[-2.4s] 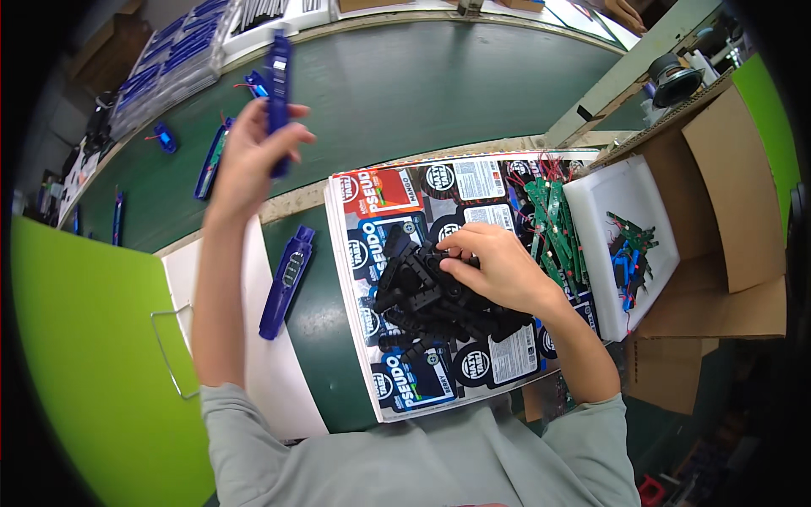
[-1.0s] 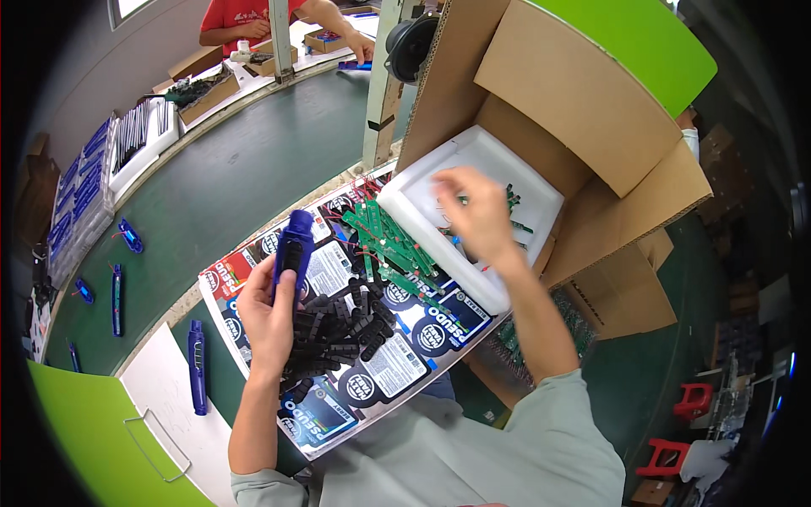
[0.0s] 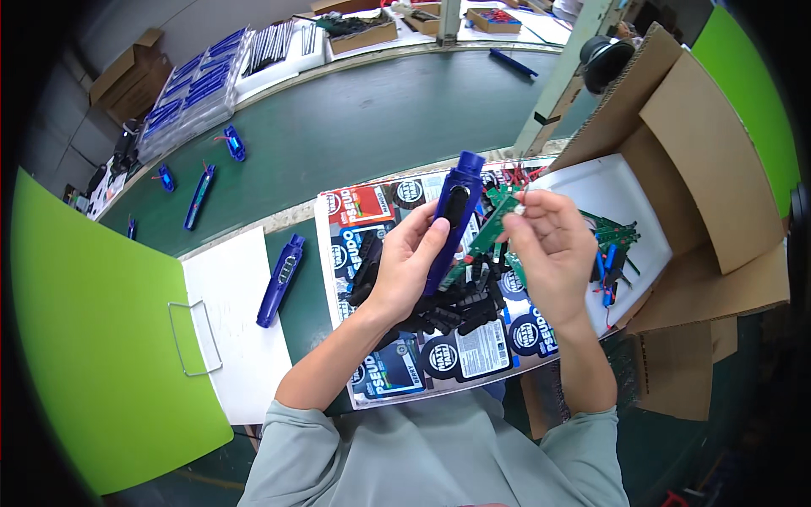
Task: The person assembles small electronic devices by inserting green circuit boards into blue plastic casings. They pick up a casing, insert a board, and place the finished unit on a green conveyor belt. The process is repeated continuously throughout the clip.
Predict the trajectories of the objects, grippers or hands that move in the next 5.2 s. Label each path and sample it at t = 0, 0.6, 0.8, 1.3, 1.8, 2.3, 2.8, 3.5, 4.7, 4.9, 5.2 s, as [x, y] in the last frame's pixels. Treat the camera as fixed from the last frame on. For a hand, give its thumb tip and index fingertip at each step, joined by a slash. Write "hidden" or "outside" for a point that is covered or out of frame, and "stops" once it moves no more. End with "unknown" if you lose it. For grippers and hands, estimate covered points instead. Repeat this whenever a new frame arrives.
blue plastic casing: [454, 218] [455, 221] [455, 222] [460, 229] [470, 216] [401, 160] [291, 149] [215, 186] stops
blue plastic casing: [280, 280] [280, 280] [280, 280] [280, 280] [280, 280] [280, 280] [280, 280] [277, 275] [483, 243] stops
green circuit board: [483, 240] [450, 241] [451, 242] [456, 243] [463, 219] [403, 165] [292, 150] hidden [226, 181] stops
left hand: [444, 219]/[451, 200] [434, 220]/[449, 199] [434, 219]/[449, 198] [440, 224]/[454, 204] [457, 241]/[458, 212] [397, 186]/[398, 171] [280, 158]/[280, 149] [264, 276]/[261, 263] [455, 264]/[454, 248] [443, 262]/[442, 249] [443, 256]/[443, 246]
right hand: [509, 221]/[516, 197] [473, 221]/[474, 199] [474, 223]/[478, 202] [475, 226]/[479, 201] [465, 221]/[480, 194] [451, 214]/[468, 183] [427, 279]/[433, 269] [436, 262]/[428, 251] [484, 246]/[494, 245] [482, 246]/[522, 223] [534, 242]/[545, 213]

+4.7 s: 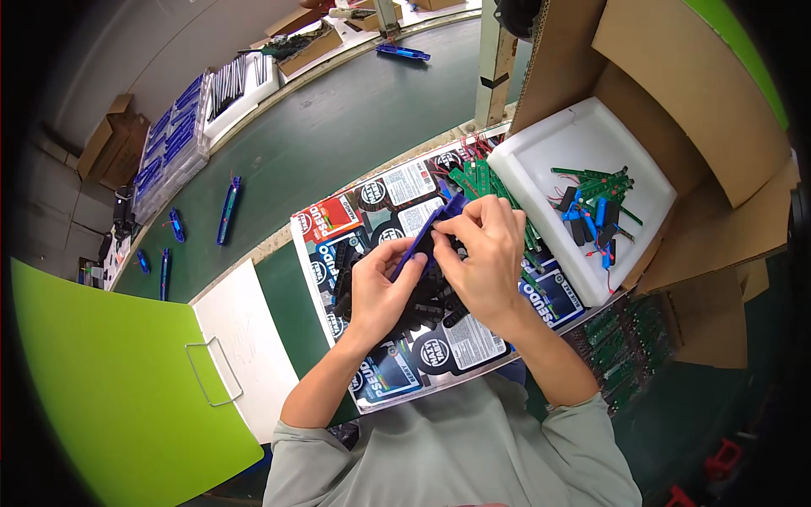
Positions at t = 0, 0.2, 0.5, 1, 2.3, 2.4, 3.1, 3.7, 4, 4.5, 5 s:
blue plastic casing: [424, 236] [428, 240] [429, 236] [399, 235] [370, 254] [365, 254] [382, 244] [380, 230] [380, 226] stops
green circuit board: hidden hidden hidden hidden [389, 294] [382, 298] [417, 239] [453, 236] [416, 230] [391, 244] [395, 236]
left hand: [420, 258]/[418, 242] [407, 259]/[403, 246] [405, 253]/[404, 243] [394, 252]/[394, 236] [385, 265]/[409, 252] [382, 262]/[404, 249] [396, 246]/[405, 237] [396, 233]/[400, 224] [384, 226]/[396, 205] [373, 224]/[394, 203] [378, 221]/[396, 198]
right hand: [440, 235]/[448, 232] [438, 235]/[472, 202] [493, 219]/[500, 183] [599, 173]/[596, 171] [426, 202]/[404, 192] [427, 198]/[402, 191] [437, 200]/[429, 186] [466, 192]/[468, 167] [435, 204]/[438, 176] [410, 219]/[407, 194] [412, 214]/[410, 187]

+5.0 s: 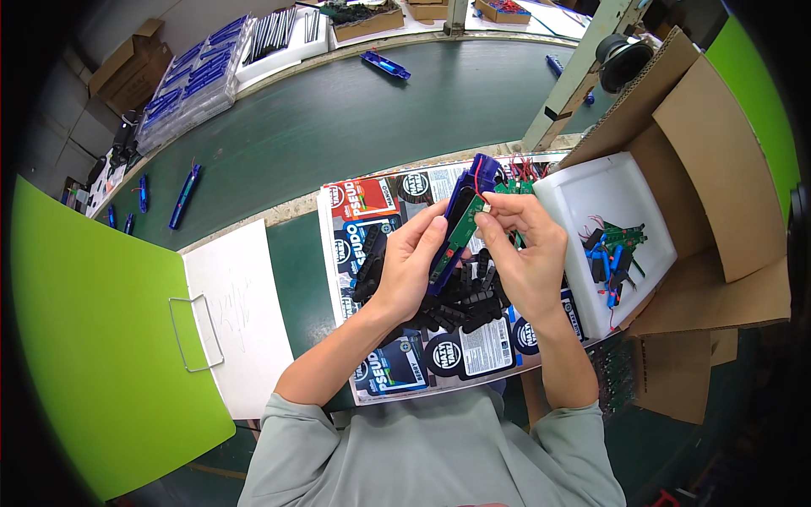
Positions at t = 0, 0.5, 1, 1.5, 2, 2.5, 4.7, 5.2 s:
blue plastic casing: [461, 222] [508, 235] [511, 245] [490, 241] [415, 204] [392, 195] [345, 184] [345, 184]
green circuit board: [459, 237] [506, 230] [509, 241] [486, 244] [416, 204] [393, 195] [345, 184] [345, 184]
left hand: [440, 217]/[456, 199] [456, 234]/[465, 210] [465, 246]/[472, 215] [456, 260]/[466, 212] [421, 206]/[429, 183] [400, 193]/[410, 177] [594, 269]/[617, 237] [587, 265]/[609, 232]
right hand: [480, 221]/[486, 194] [479, 223]/[490, 197] [479, 219]/[503, 188] [475, 223]/[495, 186] [475, 216]/[490, 184] [470, 228]/[479, 204] [590, 281]/[618, 240] [587, 283]/[610, 246]

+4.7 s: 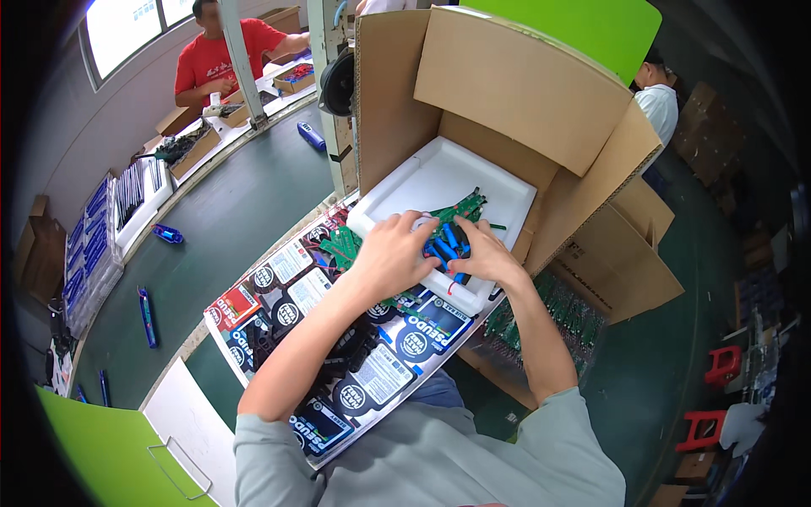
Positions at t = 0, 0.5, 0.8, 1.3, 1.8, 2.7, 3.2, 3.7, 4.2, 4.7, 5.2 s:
bunch of blue and black batteries: [446, 246] [446, 247] [446, 248] [449, 245] [435, 179] [444, 170] stops
left hand: [432, 259]/[435, 220] [437, 257]/[443, 217] [433, 256]/[433, 221] [439, 248]/[439, 221] [425, 165]/[416, 154] [452, 262]/[454, 213] [457, 258]/[456, 209] [361, 262]/[358, 236] [271, 355]/[249, 333] [290, 339]/[261, 316] [239, 345]/[224, 329]
right hand: [453, 268]/[460, 217] [449, 271]/[452, 228] [449, 263]/[451, 229] [450, 256]/[449, 232] [440, 172]/[437, 169] [460, 202]/[457, 200] [465, 221]/[460, 210] [431, 301]/[427, 287] [369, 369]/[359, 336] [355, 353]/[342, 322] [379, 405]/[377, 382]

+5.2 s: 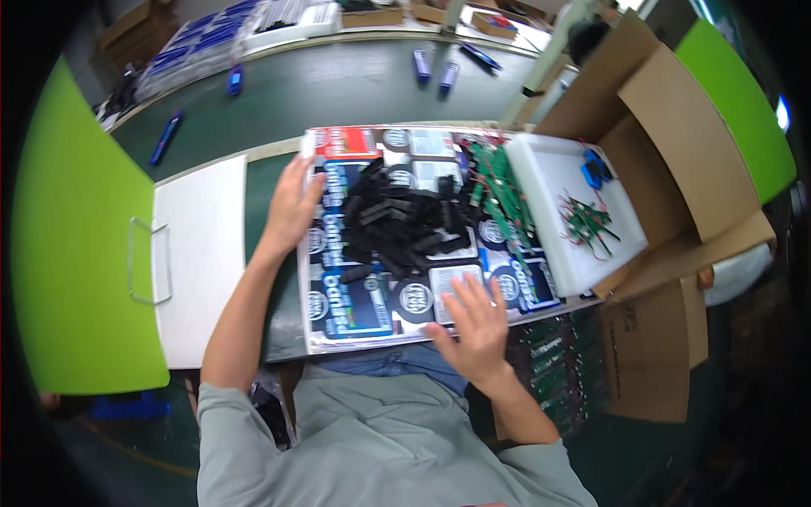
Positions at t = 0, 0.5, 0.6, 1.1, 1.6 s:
left hand: [321, 178]/[312, 157] [302, 176]/[302, 161] [296, 182]/[297, 168] [330, 219]/[320, 187] [337, 222]/[328, 189]
right hand: [430, 324]/[446, 297] [553, 327]/[559, 317] [576, 311]/[565, 293] [593, 289]/[582, 288] [599, 297]/[583, 280]

